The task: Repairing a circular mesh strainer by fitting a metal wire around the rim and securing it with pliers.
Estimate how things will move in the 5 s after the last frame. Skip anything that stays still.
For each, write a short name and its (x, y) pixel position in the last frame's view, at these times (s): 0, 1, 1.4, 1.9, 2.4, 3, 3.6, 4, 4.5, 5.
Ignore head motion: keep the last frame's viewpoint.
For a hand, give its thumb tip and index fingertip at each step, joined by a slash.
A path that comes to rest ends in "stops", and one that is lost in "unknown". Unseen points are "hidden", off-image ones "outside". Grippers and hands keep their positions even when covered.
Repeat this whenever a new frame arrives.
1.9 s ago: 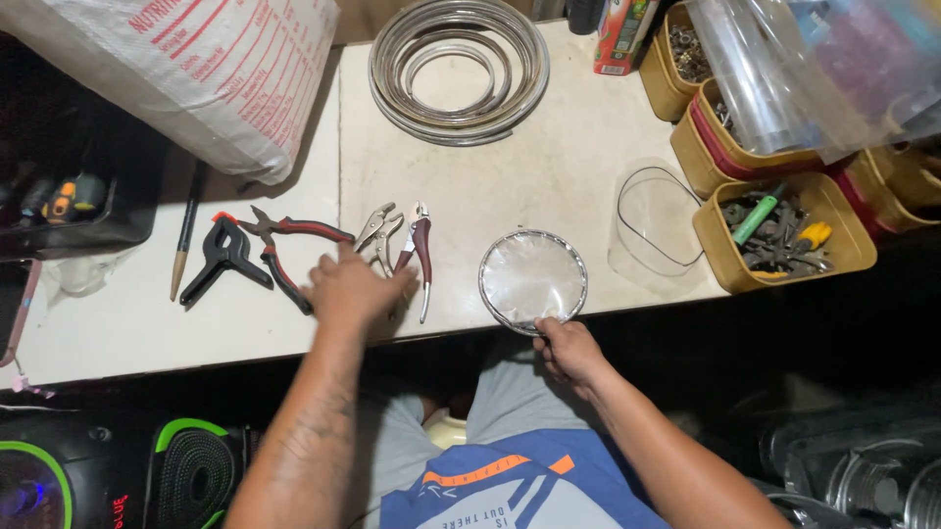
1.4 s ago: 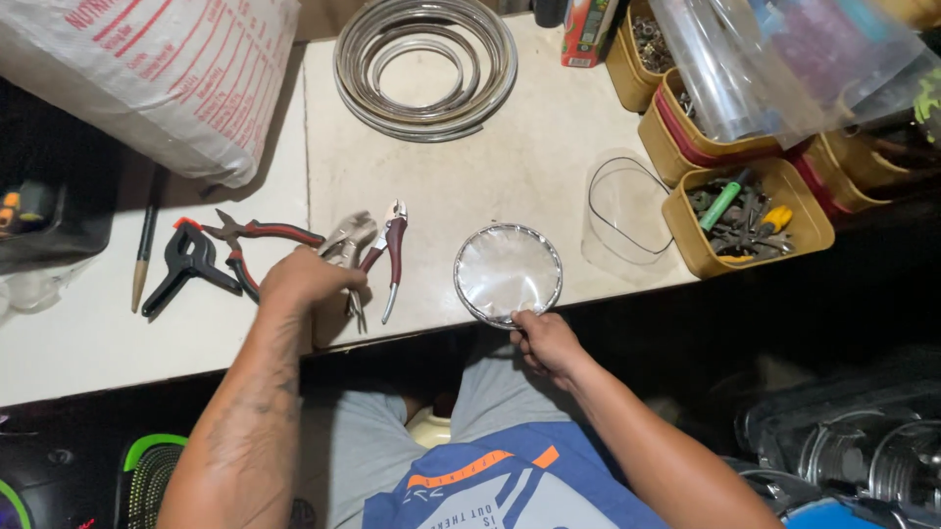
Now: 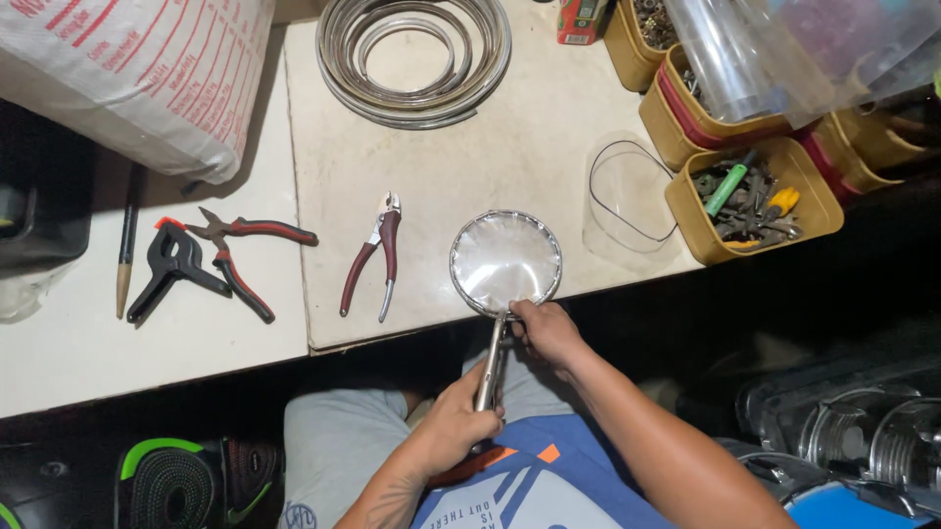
silver locking pliers: (490, 375) (498, 369) (497, 370) (492, 370) (484, 365) (484, 364) (474, 372) (413, 284) (390, 259) (390, 259)
left hand: (497, 423)/(511, 383) (504, 413)/(509, 392) (501, 416)/(514, 381) (496, 417)/(509, 383) (491, 406)/(500, 379) (493, 406)/(494, 384) (485, 413)/(485, 392) (428, 334)/(387, 272) (502, 319)/(509, 284) (511, 292)/(500, 295)
right hand: (513, 303)/(520, 332) (511, 304)/(513, 333) (548, 318)/(544, 332) (526, 329)/(533, 335) (524, 315)/(517, 292) (512, 313)/(513, 301) (527, 317)/(505, 306) (514, 317)/(506, 306) (518, 306)/(507, 289) (512, 300)/(508, 291)

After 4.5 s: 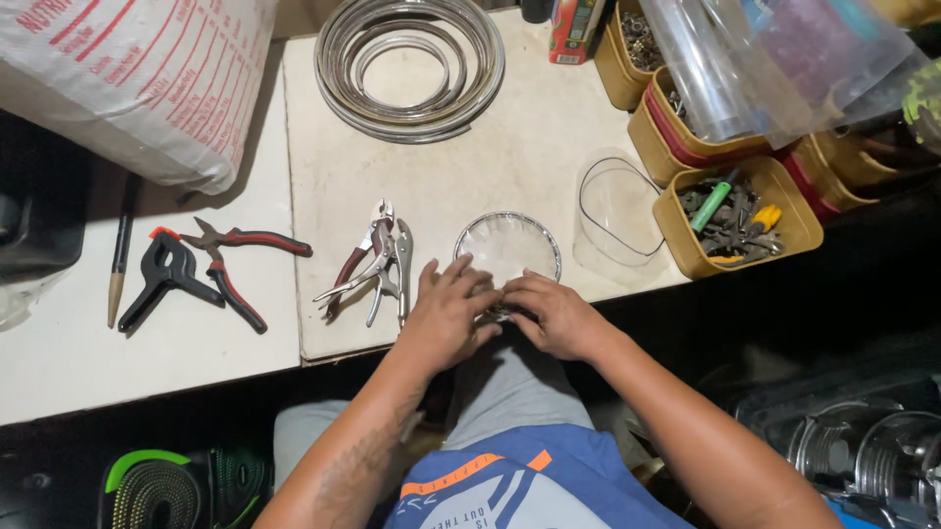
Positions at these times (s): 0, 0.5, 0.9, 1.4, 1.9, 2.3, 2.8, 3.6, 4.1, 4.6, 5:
silver locking pliers: (385, 270) (385, 270) (385, 270) (385, 270) (385, 270) (385, 270) (391, 268) (406, 279) (403, 308) (472, 383) (476, 382)
left hand: (494, 331)/(501, 296) (504, 304)/(493, 307) (501, 302)/(492, 306) (495, 298)/(489, 306) (497, 298)/(490, 302) (436, 273)/(428, 258) (420, 331)/(349, 268) (384, 298)/(366, 268) (414, 368)/(398, 334) (462, 450)/(476, 389) (472, 441)/(479, 388)
right hand: (510, 318)/(500, 301) (504, 312)/(500, 303) (503, 311)/(500, 304) (504, 310)/(503, 306) (497, 306)/(502, 307) (500, 306)/(506, 305) (495, 305)/(509, 305) (489, 298)/(505, 303) (493, 301)/(509, 304) (492, 317)/(513, 320) (490, 316)/(511, 319)

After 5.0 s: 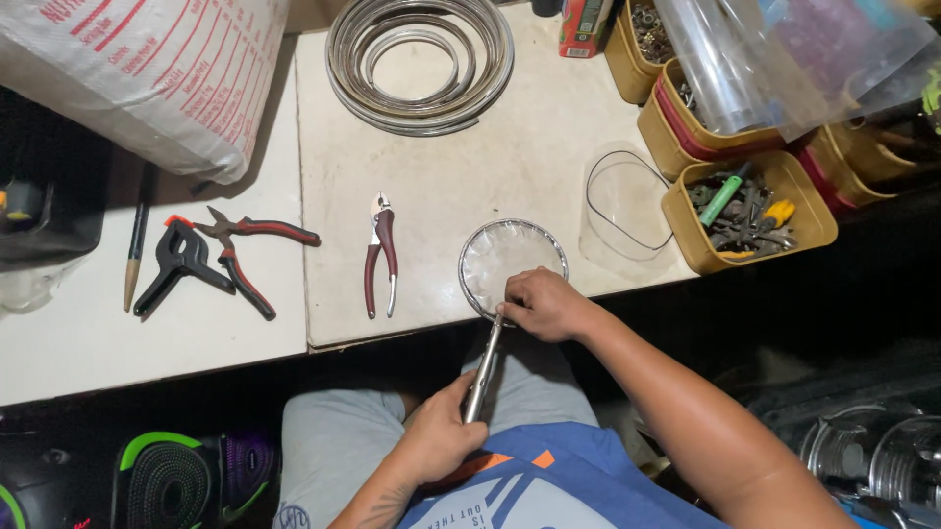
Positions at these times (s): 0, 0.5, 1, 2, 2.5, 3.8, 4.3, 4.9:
left hand: (478, 430)/(485, 379) (486, 427)/(496, 394) (490, 419)/(490, 403) (495, 401)/(486, 406) (497, 401)/(488, 408) (497, 409)/(488, 409) (491, 409)/(485, 412) (496, 403)/(490, 413)
right hand: (498, 308)/(519, 311) (498, 308)/(517, 312) (498, 310)/(519, 313) (496, 310)/(520, 313) (496, 311)/(521, 314) (508, 321)/(506, 340) stops

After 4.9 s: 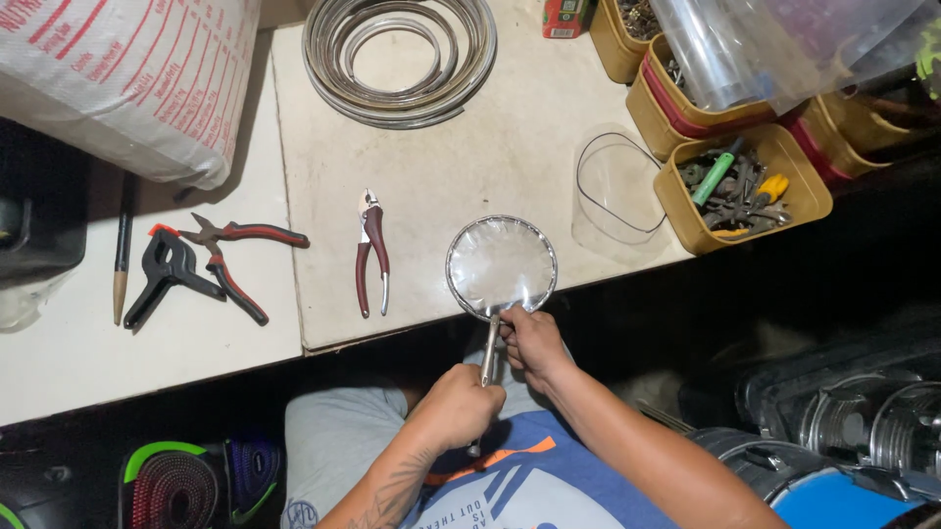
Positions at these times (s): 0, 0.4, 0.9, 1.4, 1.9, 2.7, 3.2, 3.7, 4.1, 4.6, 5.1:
left hand: (493, 397)/(488, 408) (490, 402)/(487, 408) (490, 394)/(484, 407) (489, 408)/(476, 414) (477, 408)/(466, 410) (476, 403)/(470, 402) (464, 410)/(464, 407) (484, 420)/(477, 411) (478, 431)/(490, 402) (475, 452)/(490, 399) (483, 439)/(491, 410)

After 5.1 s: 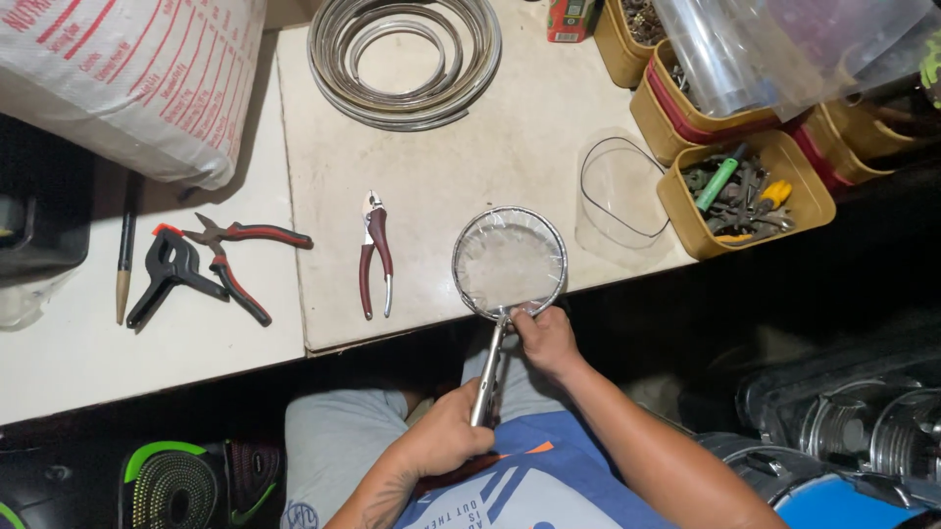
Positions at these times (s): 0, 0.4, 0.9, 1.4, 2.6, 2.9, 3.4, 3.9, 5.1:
round metal-rimmed mesh strainer: (509, 263) (508, 264) (509, 264) (507, 264) (514, 266) (470, 246) (452, 204) (457, 229) (437, 218)
silver locking pliers: (488, 375) (489, 374) (489, 375) (490, 374) (500, 374) (484, 359) (477, 292) (487, 305) (474, 327)
maroon-handled cutting pliers: (375, 251) (375, 251) (375, 251) (375, 251) (375, 251) (375, 251) (376, 241) (408, 322) (450, 348)
left hand: (485, 440)/(493, 411) (487, 436)/(493, 414) (485, 435)/(491, 419) (487, 433)/(490, 421) (514, 394)/(504, 411) (486, 343)/(484, 380) (408, 279)/(367, 249) (410, 333)/(419, 329) (465, 372)/(466, 341)
right hand: (516, 309)/(514, 333) (515, 310)/(508, 330) (515, 310)/(510, 331) (513, 313)/(508, 330) (530, 332)/(523, 338) (490, 440)/(482, 352) (478, 362)/(464, 352) (500, 354)/(481, 351) (473, 372)/(465, 364)

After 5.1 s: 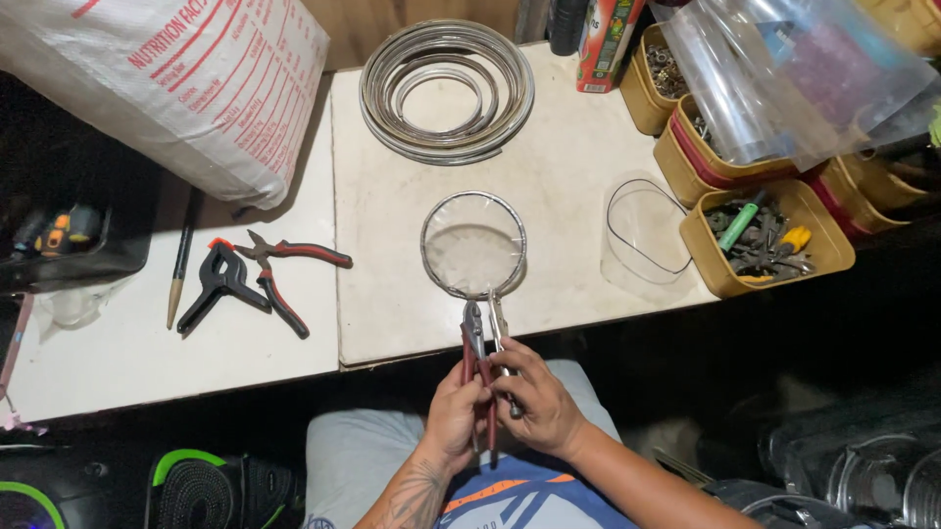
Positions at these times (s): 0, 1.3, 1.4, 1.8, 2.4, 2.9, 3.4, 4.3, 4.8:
round metal-rimmed mesh strainer: (473, 245) (465, 288) (465, 290) (461, 294) (465, 300) (474, 259) (478, 267) (504, 269) (504, 272)
silver locking pliers: (503, 350) (625, 321) (624, 324) (621, 331) (634, 338) (575, 335) (532, 356) (491, 360) (489, 353)
maroon-handled cutting pliers: (478, 370) (382, 289) stops
left hand: (490, 395)/(492, 365) (407, 316)/(482, 263) (402, 309)/(480, 261) (392, 302)/(471, 264) (395, 300)/(471, 283) (414, 269)/(433, 267) (522, 353)/(527, 361) (500, 416)/(499, 389) (492, 408)/(497, 382)
right hand: (500, 394)/(493, 385) (726, 358)/(706, 356) (724, 362)/(700, 357) (718, 365)/(692, 360) (724, 364)/(699, 356) (610, 359)/(589, 338) (544, 391)/(542, 345) (489, 459)/(490, 442) (476, 431)/(464, 412)

